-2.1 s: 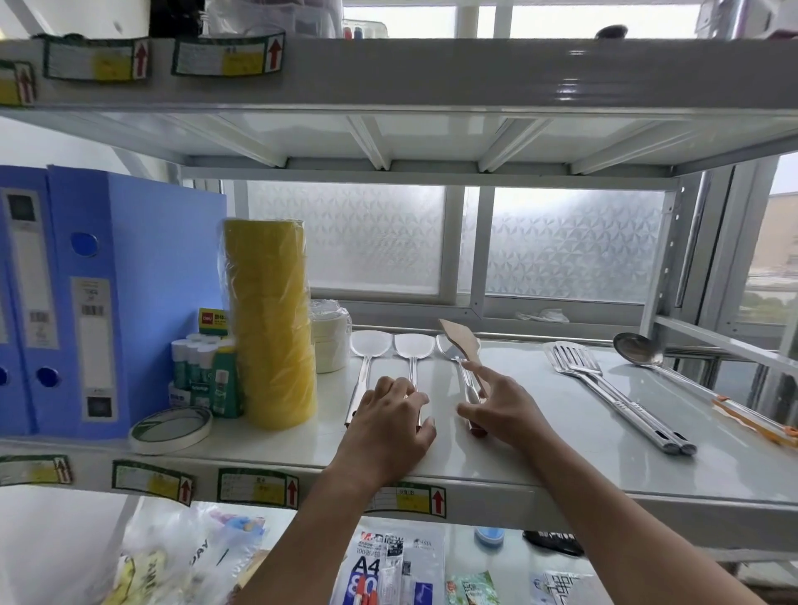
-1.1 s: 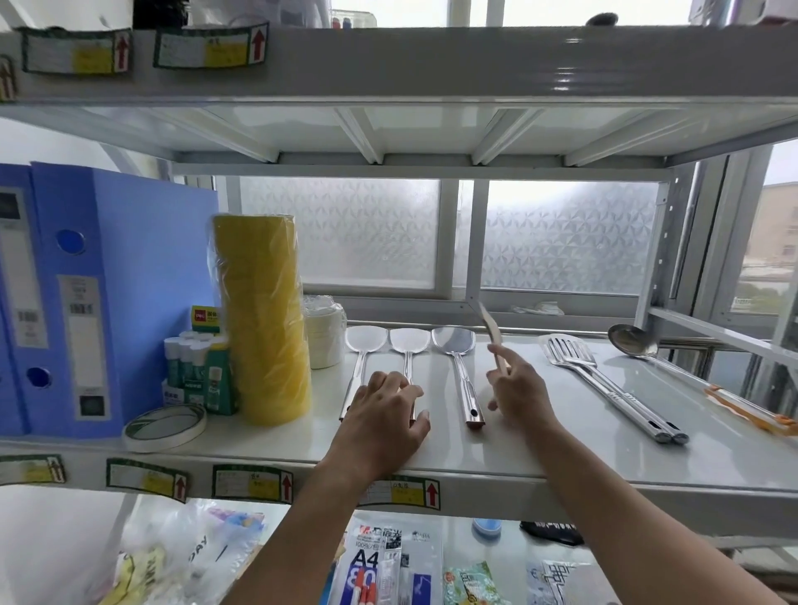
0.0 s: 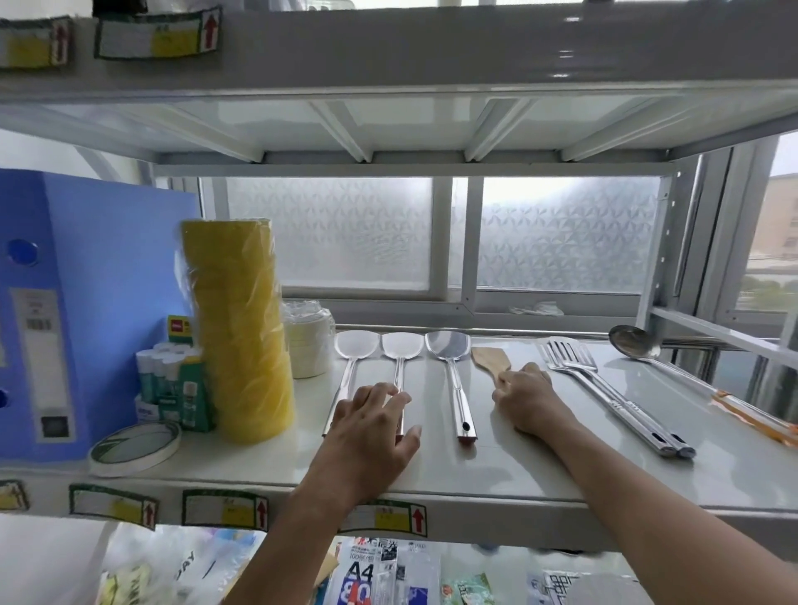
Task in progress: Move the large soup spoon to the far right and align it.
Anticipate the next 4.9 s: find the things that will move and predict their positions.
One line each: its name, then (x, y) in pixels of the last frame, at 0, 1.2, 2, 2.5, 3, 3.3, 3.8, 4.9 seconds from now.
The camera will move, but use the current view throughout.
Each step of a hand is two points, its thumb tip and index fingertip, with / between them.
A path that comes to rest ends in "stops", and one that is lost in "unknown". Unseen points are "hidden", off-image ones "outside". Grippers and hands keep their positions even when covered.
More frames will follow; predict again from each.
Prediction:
wooden spatula: (501, 374) (507, 385) stops
slotted steel turner: (601, 392) (601, 392) (601, 385) (592, 386) (581, 387) (574, 387) (579, 393) (550, 381)
slotted steel turner: (617, 393) (617, 393) (615, 384) (616, 387) (633, 389) (633, 390) (633, 388) (607, 384)
left hand: (418, 421)/(411, 389) (416, 417)/(408, 387) (687, 449)/(652, 409) (656, 441)/(633, 402) (641, 437)/(614, 400) (629, 435)/(603, 405) (628, 453)/(620, 419) (593, 422)/(578, 393)
right hand: (498, 390)/(500, 387) (509, 379)/(501, 375) (671, 428)/(630, 401) (648, 423)/(621, 396) (653, 423)/(637, 397) (656, 424)/(639, 398) (650, 429)/(637, 405) (635, 419)/(613, 390)

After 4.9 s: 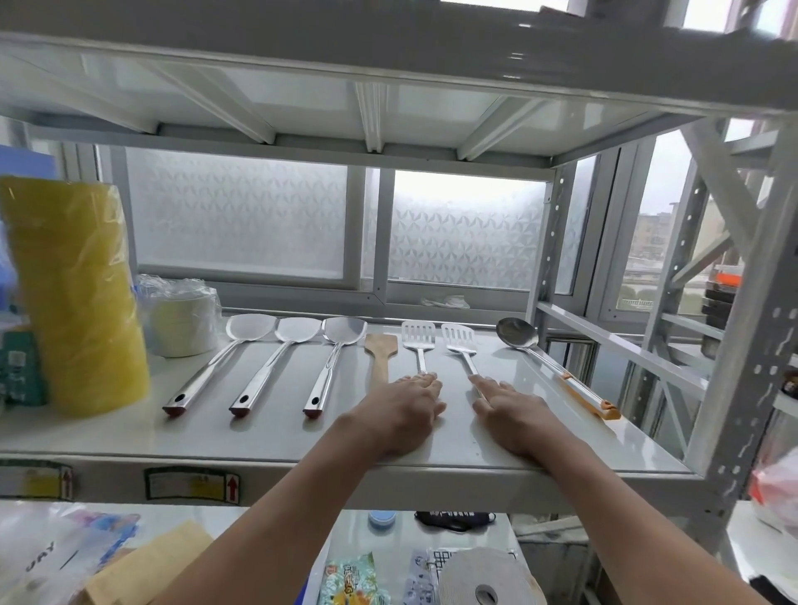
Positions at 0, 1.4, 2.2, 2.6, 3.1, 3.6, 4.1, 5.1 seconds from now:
left hand: (438, 398)/(436, 373) (441, 408)/(433, 394) (440, 402)/(426, 398) (435, 398)/(427, 392) (432, 397)/(428, 392) (433, 398)/(431, 387) (433, 396)/(431, 387) (437, 390)/(431, 373)
right hand: (479, 396)/(470, 371) (460, 400)/(455, 369) (466, 397)/(458, 369) (462, 396)/(453, 370) (461, 398)/(453, 370) (461, 397)/(453, 369) (457, 394)/(453, 369) (498, 365)/(504, 348)

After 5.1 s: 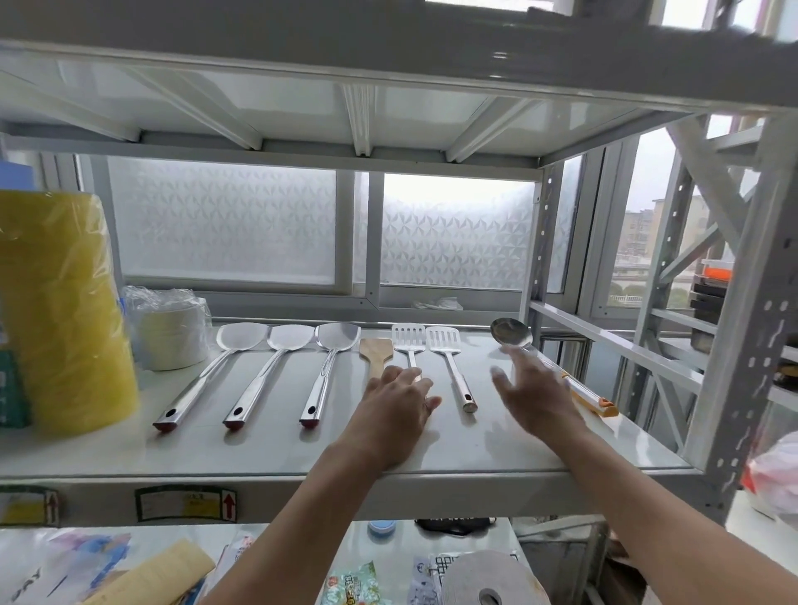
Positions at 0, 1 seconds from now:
right hand: (495, 367)/(501, 349) (561, 401)/(547, 377)

